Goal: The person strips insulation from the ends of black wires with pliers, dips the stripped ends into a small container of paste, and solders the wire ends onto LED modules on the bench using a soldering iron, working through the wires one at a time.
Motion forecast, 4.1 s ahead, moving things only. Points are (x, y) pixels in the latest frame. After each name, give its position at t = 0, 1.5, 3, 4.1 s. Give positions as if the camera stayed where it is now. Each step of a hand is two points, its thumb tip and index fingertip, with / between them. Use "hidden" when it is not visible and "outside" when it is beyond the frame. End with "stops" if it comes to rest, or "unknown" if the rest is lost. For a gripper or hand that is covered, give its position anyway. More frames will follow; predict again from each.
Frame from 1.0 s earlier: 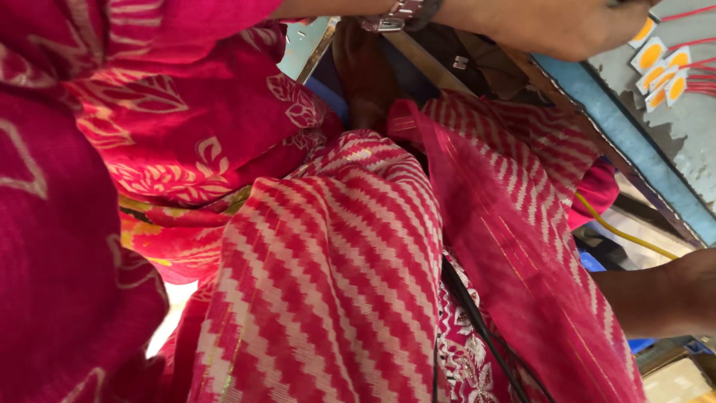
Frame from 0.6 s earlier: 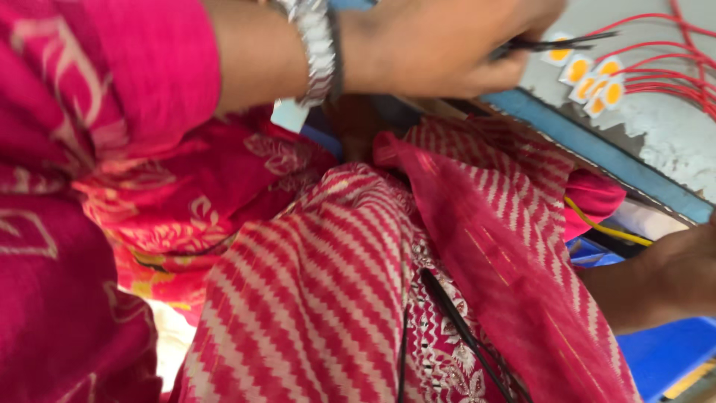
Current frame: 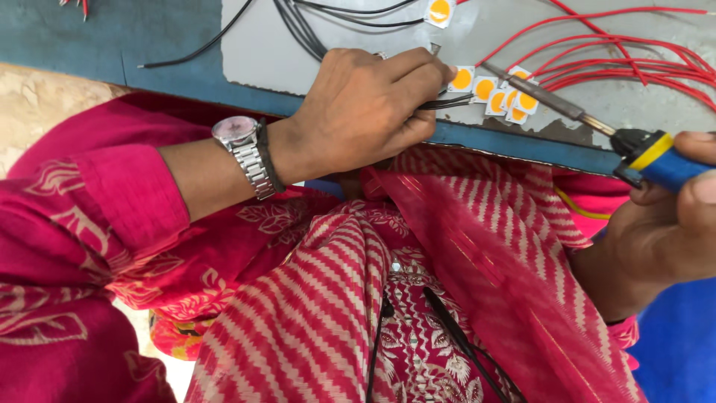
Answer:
blue and yellow soldering iron: (638, 148) (634, 128) (604, 128) (669, 121)
bunch of black wires: (436, 104) (451, 100) (456, 99) (322, 47)
right hand: (712, 194)/(684, 174) outside/(681, 146) (685, 147)/(661, 140) outside/(696, 188)

